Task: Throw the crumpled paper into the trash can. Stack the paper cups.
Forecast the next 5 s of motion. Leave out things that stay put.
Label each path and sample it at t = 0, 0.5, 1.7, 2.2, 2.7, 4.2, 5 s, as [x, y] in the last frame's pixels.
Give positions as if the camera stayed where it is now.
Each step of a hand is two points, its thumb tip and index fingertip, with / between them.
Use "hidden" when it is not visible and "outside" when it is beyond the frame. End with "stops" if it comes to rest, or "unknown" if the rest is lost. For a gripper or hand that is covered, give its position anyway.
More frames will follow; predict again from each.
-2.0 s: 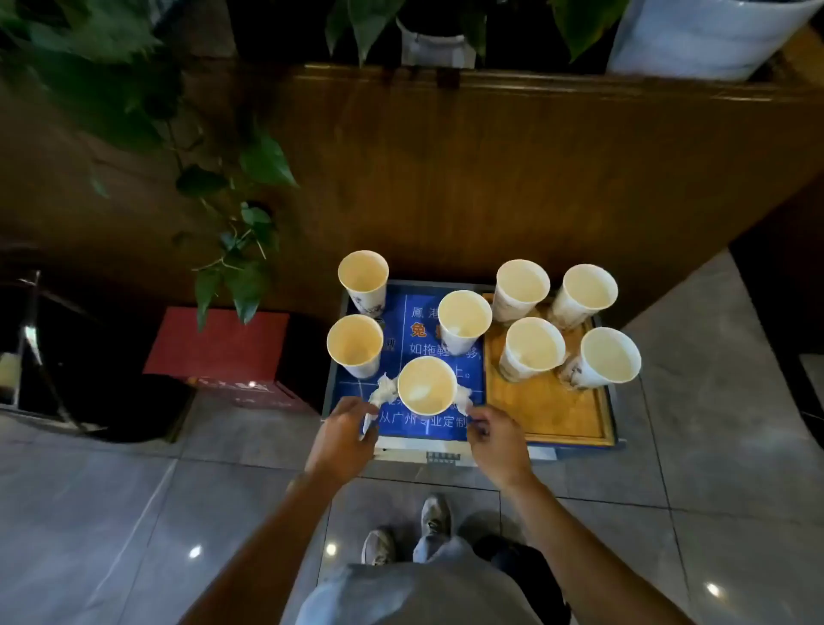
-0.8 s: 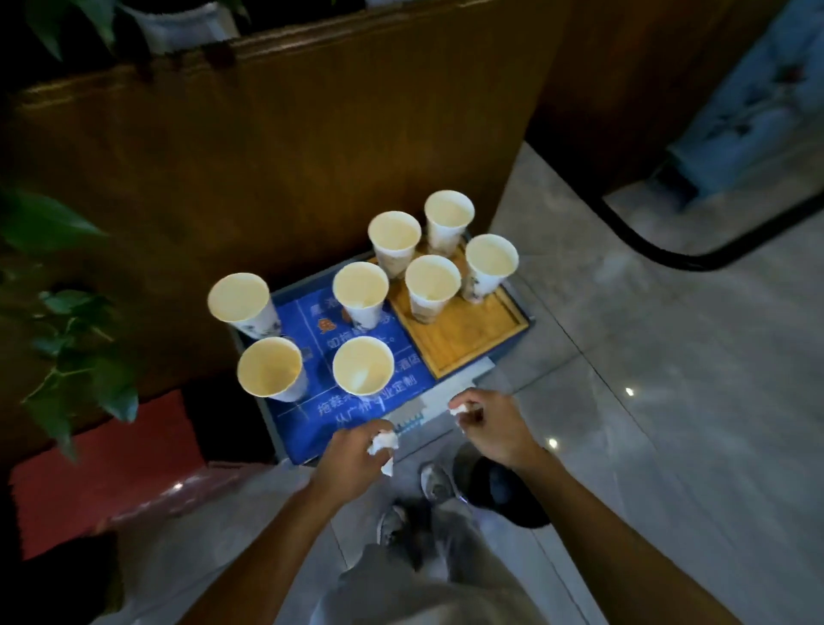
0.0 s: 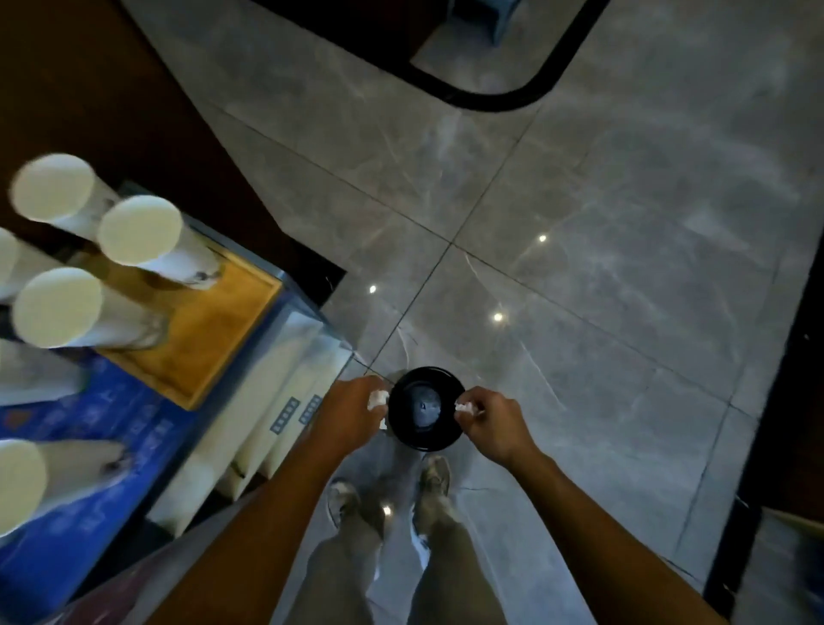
crumpled white paper: [377, 402] [420, 405] [406, 410] [406, 410] [406, 410] hidden hidden
crumpled white paper: [465, 408] [454, 416] [417, 428] [417, 428] hidden hidden hidden
white paper cup: [80, 311] [80, 311] [80, 311] [80, 311] [80, 311] [92, 295] outside
white paper cup: [154, 241] [154, 241] [154, 241] [154, 241] [154, 241] [134, 246] [89, 243]
left hand: [385, 407]/[385, 391] [420, 405]/[423, 395] [392, 474]/[388, 463] [343, 622]/[337, 603] outside [84, 324]/[19, 255] outside
right hand: [460, 415]/[460, 407] [450, 416]/[448, 409] [413, 469]/[417, 460] [462, 574]/[469, 557] [389, 606]/[397, 585] [118, 285]/[88, 199] [44, 286]/[52, 208]

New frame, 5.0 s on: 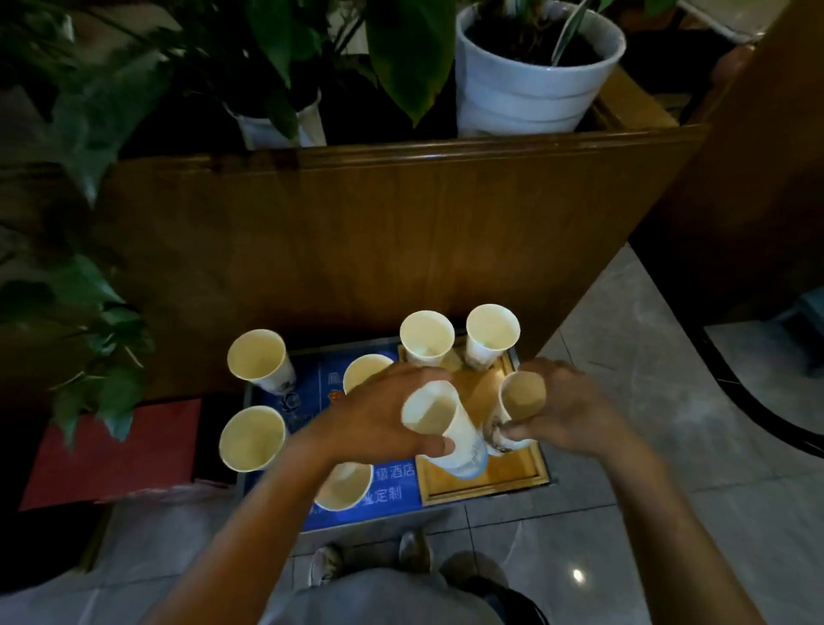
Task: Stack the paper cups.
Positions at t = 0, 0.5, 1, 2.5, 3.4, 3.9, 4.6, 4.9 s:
white paper cup: [442, 424] [147, 419] [176, 429] [265, 426] [267, 435] [262, 439] [254, 444] [254, 444]
white paper cup: [518, 407] [387, 413] [356, 451] [339, 464] [337, 465] [345, 473] stops
left hand: [454, 445]/[455, 378] [118, 474]/[139, 359] [174, 465]/[185, 383] [266, 458]/[276, 397] [275, 472]/[283, 400] [306, 445]/[296, 376] [447, 366]/[445, 300] [442, 364]/[448, 311]
right hand: [500, 433]/[518, 373] [342, 483]/[340, 363] [311, 507]/[319, 407] [299, 504]/[331, 426] [296, 507]/[339, 420] [320, 461]/[347, 402] [467, 348]/[488, 292] [466, 350]/[483, 290]

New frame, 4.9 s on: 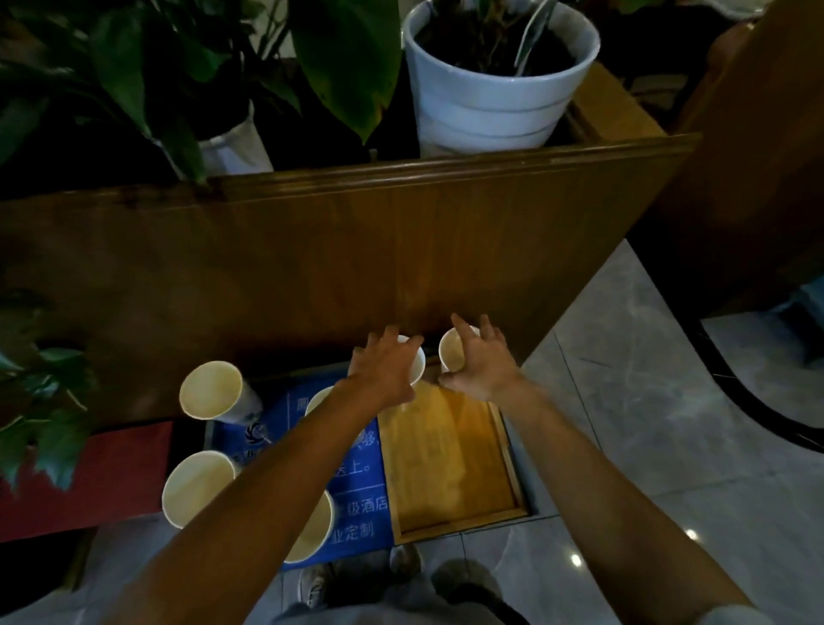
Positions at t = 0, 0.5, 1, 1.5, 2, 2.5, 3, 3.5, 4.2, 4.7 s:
white paper cup: [411, 361] [414, 350] [305, 372] [33, 472] [90, 501] [184, 483] [235, 469] [225, 508] [228, 505] [179, 498]
white paper cup: [455, 350] [459, 348] [439, 331] [241, 436] [223, 542] [255, 540] [280, 523] [281, 514] [294, 521] [289, 478]
left hand: [411, 396]/[418, 336] [420, 380]/[421, 323] [310, 410]/[298, 317] outside [63, 566]/[65, 454] [163, 525]/[177, 444] [215, 520]/[236, 443] [200, 561]/[227, 476] [216, 559]/[227, 471] [167, 556]/[172, 456]
right hand: [437, 378]/[456, 311] [444, 379]/[461, 320] [411, 360]/[452, 283] [186, 498]/[268, 358] [151, 610]/[247, 476] [195, 590]/[276, 485] [230, 560]/[292, 474] [243, 549]/[291, 462] [272, 577]/[287, 480] [259, 531]/[291, 425]

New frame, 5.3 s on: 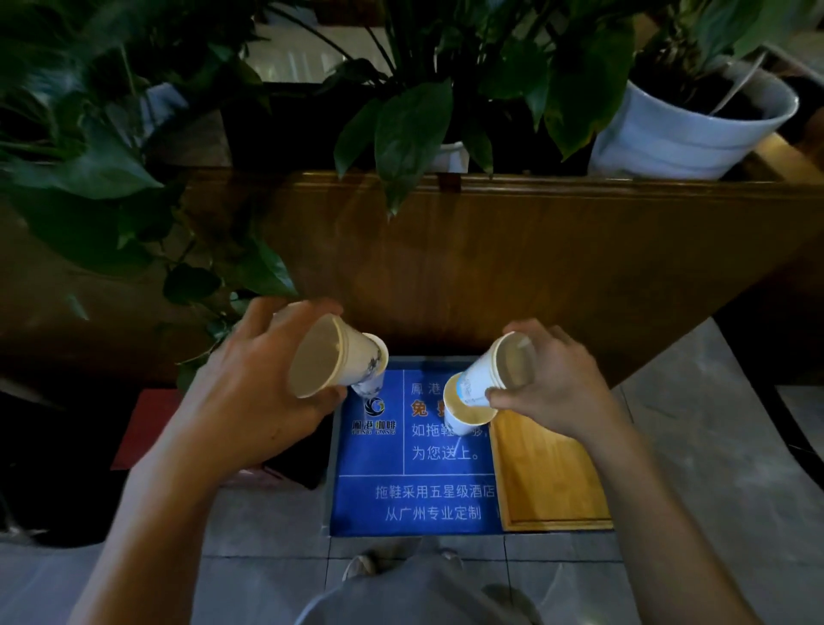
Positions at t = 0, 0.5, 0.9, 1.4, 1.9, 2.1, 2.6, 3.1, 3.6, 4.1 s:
white paper cup: [328, 357] [340, 360] [343, 341] [373, 342] [376, 349] [375, 354] [371, 360] stops
white paper cup: [500, 367] [468, 387] [456, 386] [456, 385] [457, 384] [457, 384] [425, 362] [410, 354] stops
white paper cup: [467, 410] [467, 410] [467, 410] [467, 410] [467, 410] [447, 395] [411, 373] [402, 370] [405, 379] [405, 385]
left hand: [343, 399]/[338, 305] [351, 399]/[349, 314] [352, 382]/[349, 305] [376, 375]/[384, 316] [381, 384]/[386, 328] [376, 392]/[383, 337] stops
right hand: [486, 401]/[504, 330] [453, 416]/[467, 360] [440, 418]/[459, 361] [440, 418]/[460, 361] [442, 418]/[462, 356] [440, 414]/[464, 350] [417, 393]/[426, 335] [398, 384]/[417, 334] [398, 385]/[428, 339] [396, 393]/[426, 338]

